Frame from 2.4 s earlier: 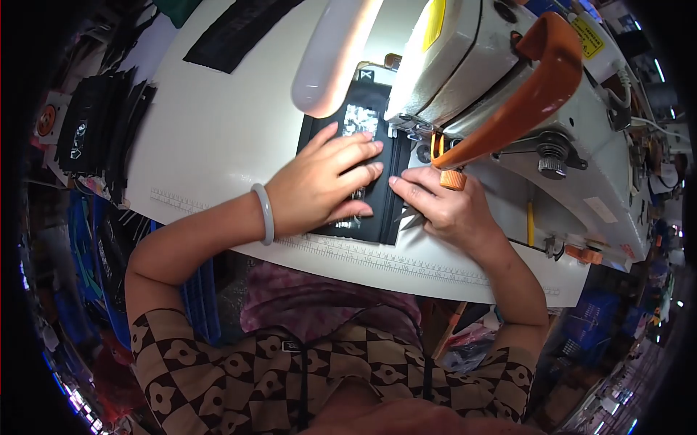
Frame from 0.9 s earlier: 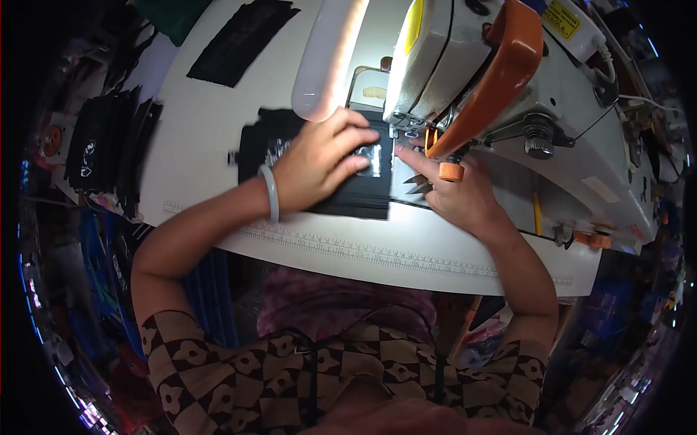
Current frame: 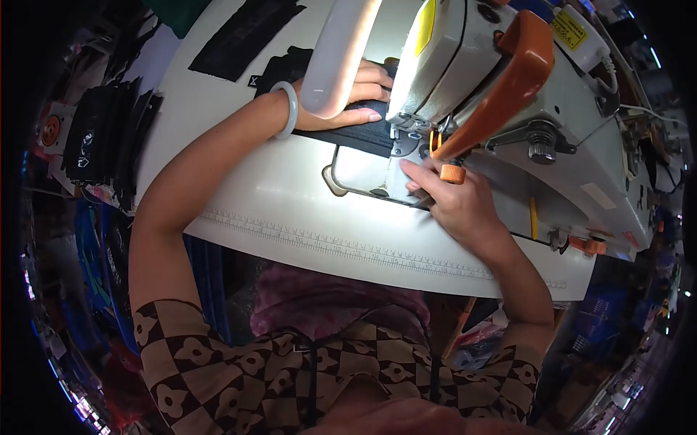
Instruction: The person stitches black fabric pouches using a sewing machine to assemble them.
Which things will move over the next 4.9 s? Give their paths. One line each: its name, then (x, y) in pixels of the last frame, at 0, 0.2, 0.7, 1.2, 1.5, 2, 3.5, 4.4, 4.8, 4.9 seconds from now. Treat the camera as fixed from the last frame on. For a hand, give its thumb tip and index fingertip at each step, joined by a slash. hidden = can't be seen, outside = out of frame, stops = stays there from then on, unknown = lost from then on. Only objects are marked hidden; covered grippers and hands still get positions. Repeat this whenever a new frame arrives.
black fabric pouch with logo: (332, 107) (330, 104) (363, 59) (381, 56) stops
black fabric pouch with logo: (89, 138) (89, 138) (89, 138) (89, 138) (97, 134) (265, 227) (358, 279) (349, 213) (351, 204) (349, 203)
metal thread snips: (420, 196) hidden hidden hidden hidden (391, 183) (417, 271) (415, 197) (416, 183) (416, 184)
left hand: (374, 121)/(385, 97) (370, 117)/(370, 90) (383, 114)/(398, 88) (217, 85)/(213, 64) (124, 140)/(124, 136) (288, 246)/(288, 215) (351, 271)/(341, 253) (367, 206)/(391, 170) (371, 192)/(393, 156) (371, 192)/(393, 156)
right hand: (425, 188)/(407, 171) (504, 229)/(511, 230) (647, 230)/(646, 226) (631, 277)/(631, 257) (532, 244)/(521, 229) (351, 190)/(349, 188) (385, 263)/(389, 258) (434, 182)/(407, 162) (438, 175)/(406, 150) (439, 176)/(407, 152)

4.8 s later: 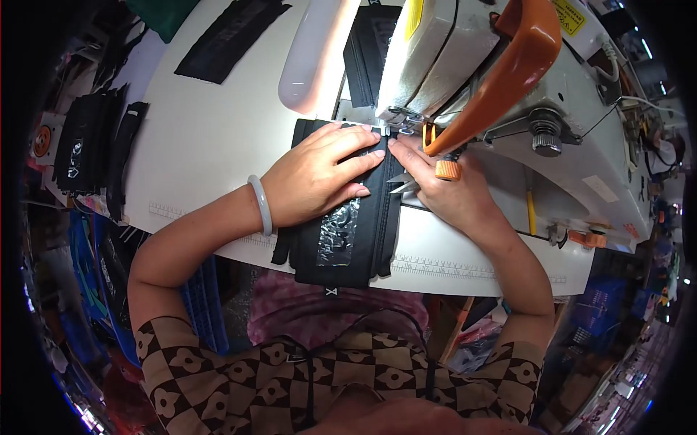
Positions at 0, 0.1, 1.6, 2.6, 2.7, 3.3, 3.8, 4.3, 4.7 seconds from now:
black fabric pouch with logo: (369, 54) (369, 54) (367, 9) (226, 39) stops
black fabric pouch with logo: (341, 207) (339, 206) (361, 154) (352, 156) (350, 153) (351, 145) (354, 97) (362, 73) (363, 76)
metal thread snips: (407, 183) (407, 184) hidden (418, 206) (413, 227) (411, 246) (410, 188) (412, 175) (412, 175)
left hand: (359, 194)/(381, 155) (359, 194)/(381, 155) (355, 27)/(357, 15) (308, 105)/(315, 86) (355, 215)/(363, 199) (353, 225)/(371, 213) (356, 163)/(368, 152) (355, 133)/(364, 128) (363, 107)/(376, 94)
right hand: (430, 173)/(396, 148) (430, 174)/(397, 150) (464, 134)/(463, 110) (429, 187)/(410, 172) (410, 205)/(392, 193) (407, 220)/(394, 213) (425, 183)/(404, 155) (410, 166)/(402, 133) (420, 171)/(400, 130)

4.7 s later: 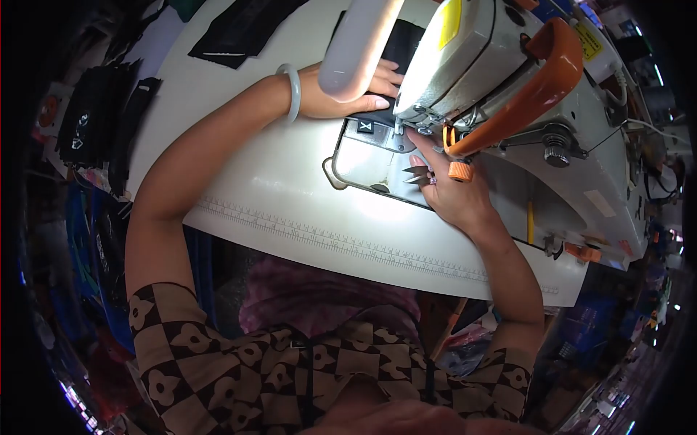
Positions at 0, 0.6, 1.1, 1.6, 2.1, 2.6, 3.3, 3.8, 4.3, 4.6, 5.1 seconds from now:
black fabric pouch with logo: (379, 74) (313, 147) (315, 142) (323, 103) (321, 105) (329, 188) (347, 174) (365, 121) (378, 73) (379, 72) (319, 135)
metal thread snips: (420, 175) (420, 181) (416, 216) (415, 183) (418, 180) (415, 191) (418, 185) (417, 221) (417, 184) (419, 182) (409, 197)
left hand: (381, 105)/(394, 94) (378, 169)/(400, 143) (360, 180)/(381, 171) (365, 139)/(389, 131) (364, 131)/(383, 124) (368, 151)/(383, 133) (358, 239)/(374, 195) (379, 166)/(382, 132) (387, 114)/(399, 88) (394, 114)/(407, 83) (366, 162)/(389, 146)
right hand: (428, 172)/(413, 131) (434, 180)/(404, 142) (420, 192)/(401, 176) (436, 181)/(409, 149) (430, 175)/(410, 142) (430, 176)/(400, 154) (437, 176)/(406, 155) (421, 202)/(402, 191) (434, 182)/(414, 147) (432, 178)/(411, 145) (408, 174)/(395, 160)

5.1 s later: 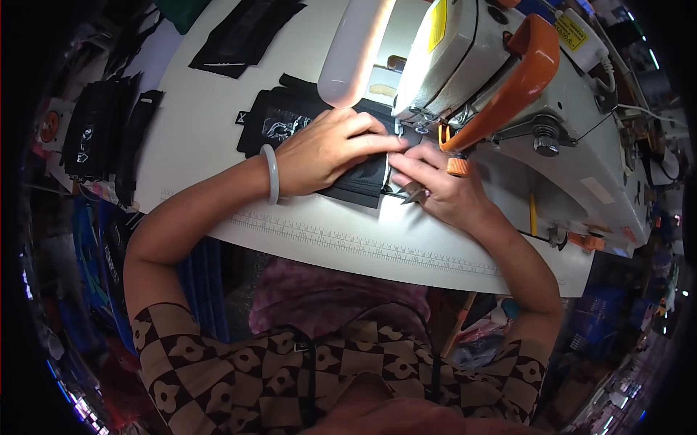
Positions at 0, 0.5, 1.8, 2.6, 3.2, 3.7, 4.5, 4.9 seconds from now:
black fabric pouch with logo: (321, 139) (318, 142) (382, 56) stops
black fabric pouch with logo: (89, 130) (89, 130) (89, 130) (108, 115) (324, 260) (355, 299) (353, 263) (350, 218)
metal thread snips: (412, 195) (418, 205) hidden (408, 228) hidden hidden (420, 242) (403, 219)
left hand: (368, 163)/(389, 146) (371, 171)/(382, 151) (395, 88)/(409, 60) (105, 160)/(97, 145) (327, 246)/(330, 204) (334, 292)/(342, 286) (361, 241)/(350, 223) (370, 163)/(369, 133)
right hand: (410, 173)/(396, 159) (414, 184)/(405, 171) (624, 245)/(618, 239) (418, 230)/(403, 210) (376, 235)/(378, 207) (383, 302)/(375, 290) (388, 239)/(395, 228) (389, 209)/(390, 187)

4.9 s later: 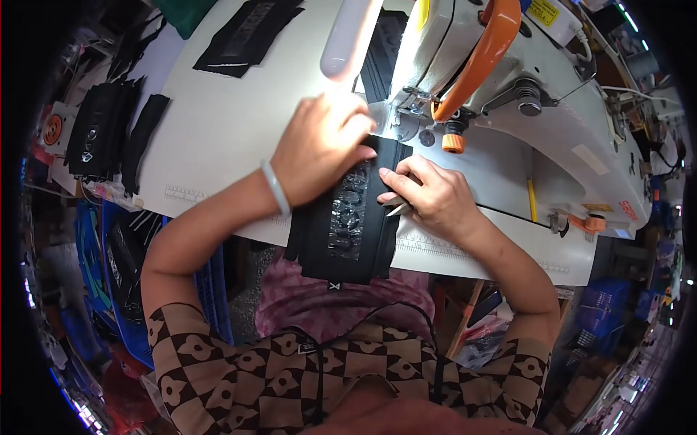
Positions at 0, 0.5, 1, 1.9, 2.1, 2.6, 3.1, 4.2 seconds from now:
black fabric pouch with logo: (381, 54) (381, 54) (381, 54) (381, 54) (415, 26) (385, 9) (254, 34) (254, 34)
black fabric pouch with logo: (348, 207) (350, 195) (352, 187) (361, 145) (363, 146) (363, 146) (363, 146) (364, 112)
metal thread snips: (401, 206) (412, 180) (416, 171) hidden hidden hidden hidden (423, 190)
left hand: (366, 151)/(364, 122) (374, 182)/(388, 149) (376, 173)/(387, 147) (377, 93)/(378, 77) (365, 44)/(359, 26) (369, 28)/(362, 23) (297, 70)/(295, 52) (374, 173)/(385, 161)
right hand: (386, 197)/(387, 174) (428, 163)/(403, 146) (433, 160)/(403, 142) (450, 159)/(443, 140) (464, 149)/(468, 134) (482, 119)/(487, 104) (451, 163)/(448, 148) (420, 174)/(408, 160)

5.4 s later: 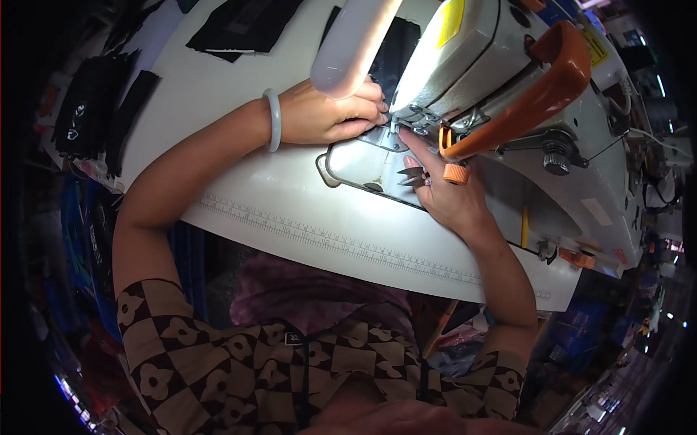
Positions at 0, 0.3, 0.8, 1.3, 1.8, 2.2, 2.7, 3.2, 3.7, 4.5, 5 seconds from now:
black fabric pouch with logo: (372, 71) (313, 150) (314, 143) (320, 109) (323, 98) (320, 94) (320, 97) (341, 197) (346, 188) (367, 106) (376, 68)
metal thread snips: (416, 176) (416, 183) (412, 213) (410, 191) (418, 183) (420, 180) (421, 178) (415, 194) (409, 201) (410, 207) (415, 178)
left hand: (369, 129)/(379, 120) (373, 162)/(385, 145) (362, 189)/(381, 171) (365, 154)/(380, 146) (371, 139)/(380, 132) (374, 132)/(382, 125) (374, 129)/(383, 121) (368, 170)/(382, 146) (370, 203)/(384, 161) (373, 158)/(385, 118) (380, 115)/(393, 89)
right hand: (413, 164)/(406, 135) (418, 168)/(403, 146) (418, 190)/(393, 173) (427, 180)/(401, 154) (422, 176)/(405, 147) (415, 169)/(407, 149) (413, 163)/(406, 147) (424, 179)/(400, 154) (428, 184)/(399, 162) (419, 189)/(397, 171) (430, 181)/(410, 144)

